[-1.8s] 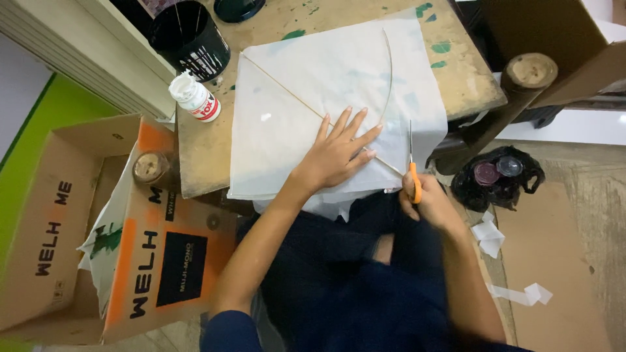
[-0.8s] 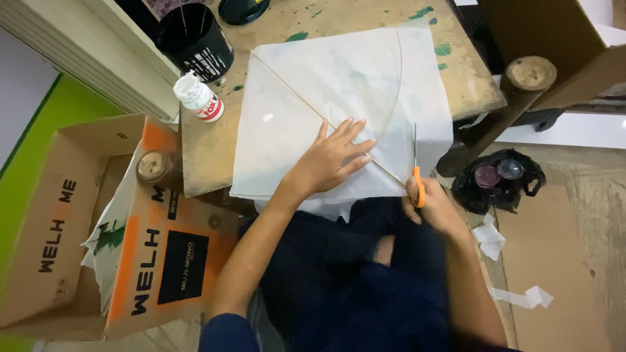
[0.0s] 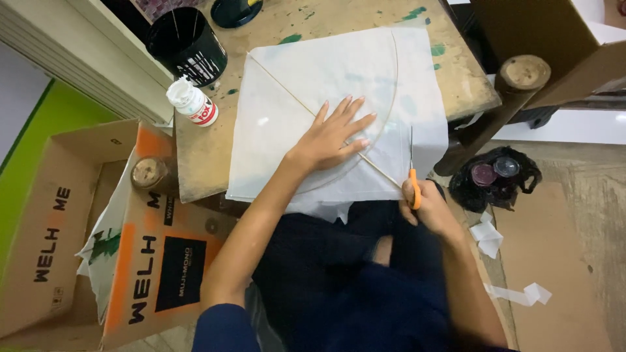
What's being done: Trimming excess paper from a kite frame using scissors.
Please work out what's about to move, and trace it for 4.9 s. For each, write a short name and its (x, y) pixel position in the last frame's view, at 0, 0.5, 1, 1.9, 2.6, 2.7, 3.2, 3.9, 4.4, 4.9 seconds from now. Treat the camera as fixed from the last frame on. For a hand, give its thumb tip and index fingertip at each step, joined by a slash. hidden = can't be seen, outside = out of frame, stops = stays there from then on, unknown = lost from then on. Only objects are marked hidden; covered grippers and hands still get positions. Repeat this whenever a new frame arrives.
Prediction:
white paper kite with bamboo frame: (335, 115) (333, 118) (332, 123) (329, 136) (327, 142) stops
left hand: (368, 143)/(376, 118) (370, 151)/(379, 128) (371, 158)/(379, 131) (370, 169)/(379, 137) (363, 158)/(367, 125) (361, 148)/(364, 118) (368, 152)/(372, 121) stops

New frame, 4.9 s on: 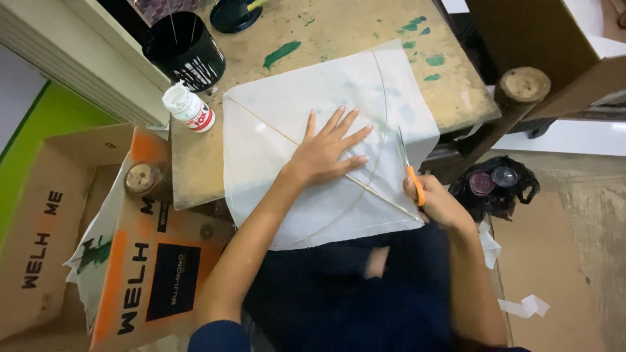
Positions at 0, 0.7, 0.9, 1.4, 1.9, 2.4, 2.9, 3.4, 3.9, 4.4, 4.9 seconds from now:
white paper kite with bamboo frame: (326, 150) (325, 149) (325, 149) (325, 150) (324, 148) (323, 150) (322, 156) (322, 155) (322, 155) (321, 155) (318, 171)
right hand: (400, 186)/(418, 206) (402, 173)/(413, 197) (395, 176)/(409, 200) (398, 176)/(406, 199) (398, 179)/(409, 201) (399, 175)/(412, 200) (398, 175)/(411, 200) (395, 180)/(408, 201) (395, 173)/(410, 197) (396, 173)/(407, 198) (395, 181)/(405, 205)

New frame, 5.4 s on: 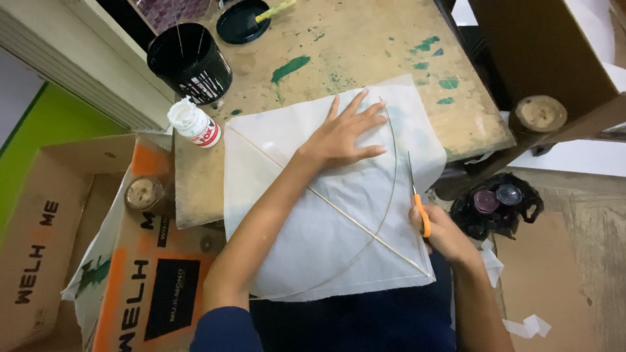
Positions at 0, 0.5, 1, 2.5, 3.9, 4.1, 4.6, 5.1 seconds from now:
white paper kite with bamboo frame: (328, 196) (326, 194) (326, 193) (325, 210) (328, 209) (328, 208) (327, 217) (327, 221)
left hand: (388, 153)/(387, 122) (386, 151)/(392, 117) (386, 150)/(392, 122) (388, 175)/(396, 140) (390, 172)/(397, 138) (390, 172)/(398, 139) (393, 183)/(402, 146) (392, 189)/(401, 153)
right hand: (409, 208)/(414, 233) (409, 208)/(414, 230) (404, 210)/(417, 233) (412, 210)/(422, 234) (407, 204)/(422, 229) stops

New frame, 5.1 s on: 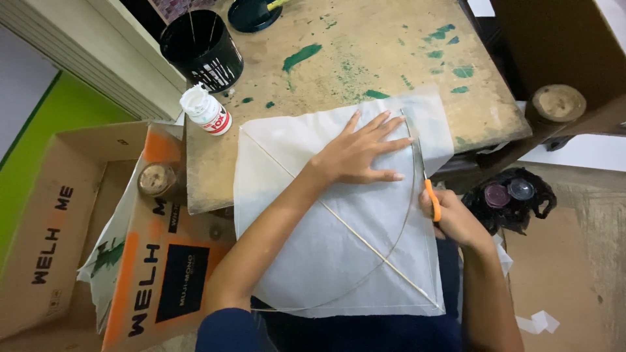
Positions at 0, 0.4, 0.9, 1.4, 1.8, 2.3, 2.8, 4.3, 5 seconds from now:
white paper kite with bamboo frame: (337, 210) (335, 211) (335, 212) (335, 215) (336, 218) (336, 221) (335, 225) stops
left hand: (404, 179)/(413, 143) (402, 174)/(413, 136) (391, 165)/(396, 130) (391, 175)/(398, 136) (393, 179)/(400, 137) (394, 182)/(402, 141) (395, 190)/(404, 147) (391, 181)/(389, 136) (391, 187)/(390, 142)

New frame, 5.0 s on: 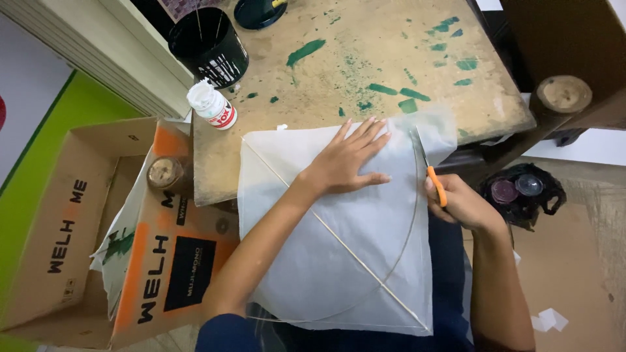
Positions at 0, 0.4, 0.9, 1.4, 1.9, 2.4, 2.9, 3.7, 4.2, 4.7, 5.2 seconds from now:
orange-handled scissors: (430, 170) (430, 168) (431, 167) (430, 164) (430, 160) (428, 158) (426, 153) (477, 167) (445, 162) (458, 150) (495, 120)
white paper kite with bamboo frame: (335, 223) (334, 222) (333, 222) (331, 221) (331, 221) (329, 222) (328, 221) (334, 229) (337, 224) (337, 214) (352, 183)
left hand: (391, 180)/(391, 136) (393, 186)/(395, 140) (393, 193)/(397, 144) (393, 196)/(397, 147) (392, 197)/(397, 148) (392, 197)/(396, 147) (391, 198)/(396, 148) (391, 163)/(395, 129) (390, 147)/(396, 125) (388, 141)/(395, 117) (378, 126)/(384, 99)
right hand: (421, 179)/(441, 208) (420, 176)/(439, 210) (421, 175)/(439, 209) (422, 171)/(438, 201) (420, 168)/(438, 195) (420, 166)/(434, 196) (416, 164)/(435, 191) (460, 177)/(482, 216) (429, 179)/(408, 174) (442, 158)/(408, 148) (508, 120)/(456, 111)

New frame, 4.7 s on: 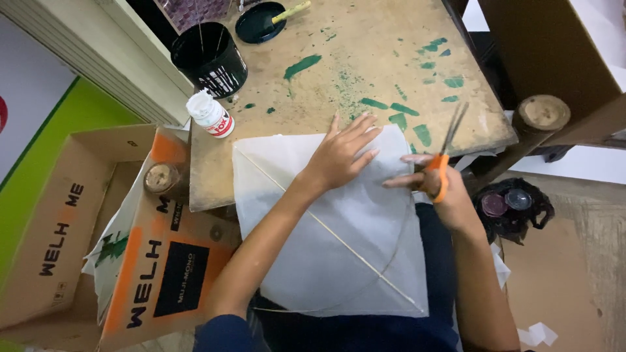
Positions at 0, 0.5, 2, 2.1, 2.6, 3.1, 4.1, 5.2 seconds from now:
orange-handled scissors: (443, 161) (477, 135) (444, 85) (444, 85) (435, 95) (436, 99) (441, 102) (466, 148)
white paper kite with bamboo frame: (328, 221) (342, 191) (366, 141) (366, 138) (357, 128) (358, 125) (344, 92) (358, 99)
left hand: (378, 152)/(386, 129) (368, 137)/(374, 111) (369, 114)/(361, 91) (371, 109)/(365, 87) (365, 104)/(360, 80) (374, 137)/(368, 107) (353, 114)/(339, 85) (390, 142)/(389, 112)
right hand: (428, 169)/(397, 159) (488, 135)/(442, 125) (419, 100)/(407, 99) (419, 99)/(407, 98) (413, 107)/(403, 97) (419, 111)/(404, 100) (422, 118)/(406, 102) (452, 161)/(428, 142)

